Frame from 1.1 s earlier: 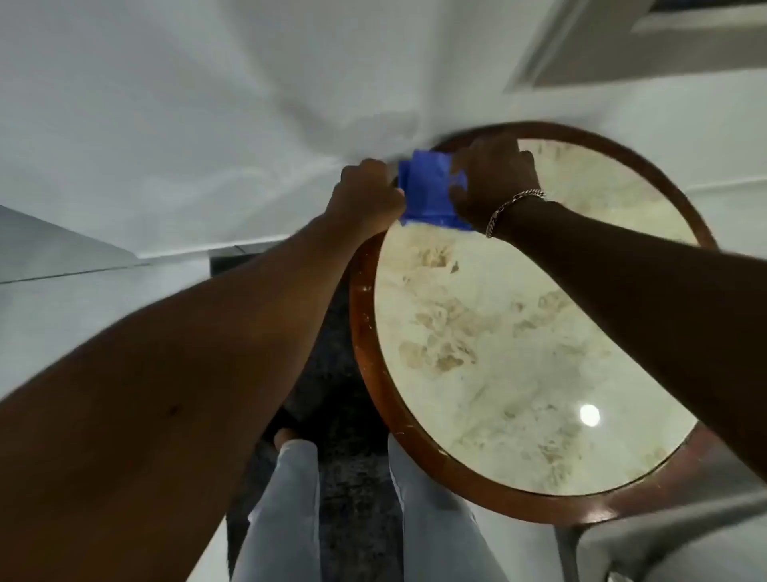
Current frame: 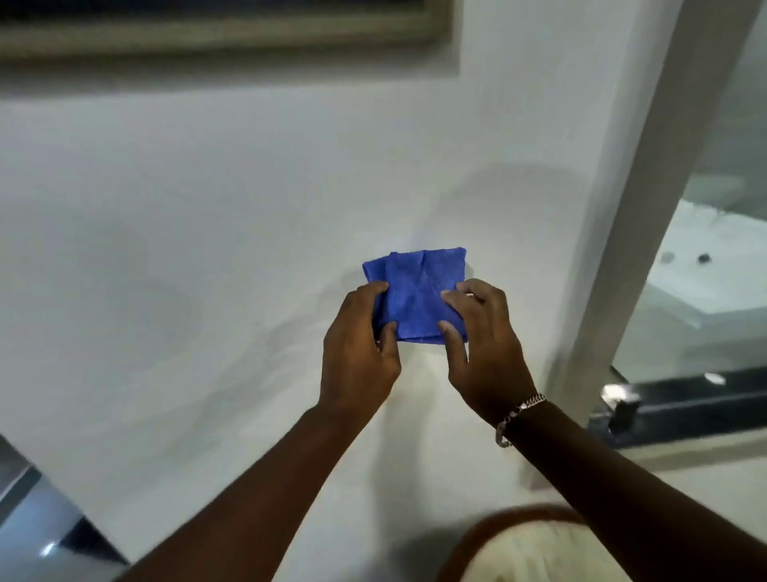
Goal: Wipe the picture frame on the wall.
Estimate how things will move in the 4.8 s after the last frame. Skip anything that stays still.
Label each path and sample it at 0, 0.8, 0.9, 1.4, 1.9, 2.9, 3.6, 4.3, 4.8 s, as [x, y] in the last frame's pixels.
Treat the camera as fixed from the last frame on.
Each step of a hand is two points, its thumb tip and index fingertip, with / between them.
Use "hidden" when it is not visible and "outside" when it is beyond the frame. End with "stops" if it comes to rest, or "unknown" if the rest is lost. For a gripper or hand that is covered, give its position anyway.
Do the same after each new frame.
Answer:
folded blue cloth: [417, 294] outside outside outside outside [249, 5] outside [75, 41] [174, 38]
left hand: [390, 314]/[379, 278] outside outside outside outside outside outside outside outside
right hand: [448, 312]/[451, 284] [313, 43]/outside [307, 50]/outside [266, 23]/outside outside/[298, 12] outside outside outside [67, 15]/[112, 7]

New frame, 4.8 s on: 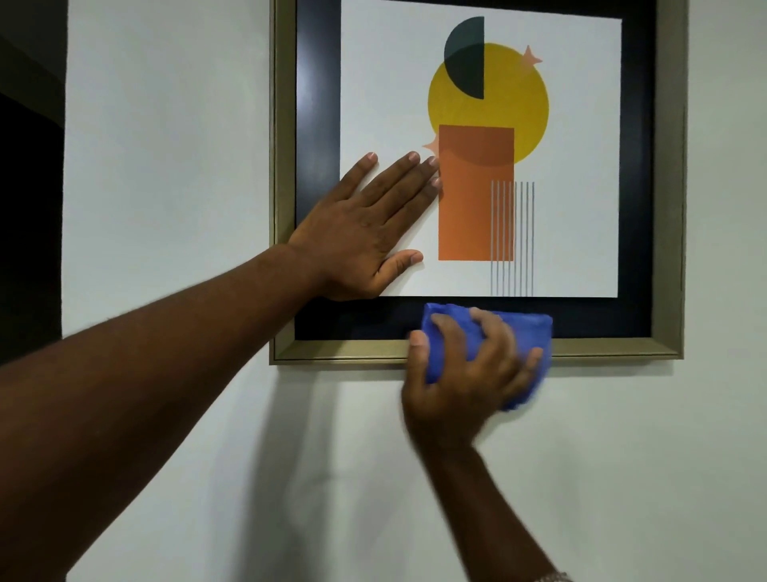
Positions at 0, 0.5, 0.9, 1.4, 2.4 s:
folded blue cloth: [485, 352] [436, 344] [531, 347] [524, 344] outside
left hand: [420, 251]/[433, 174] [417, 245]/[429, 175] [465, 293]/[441, 233] [493, 343]/[458, 333] outside
right hand: [407, 332]/[426, 321] [366, 368]/[388, 313] [514, 350]/[504, 297] [535, 358]/[538, 284] outside/[695, 569]

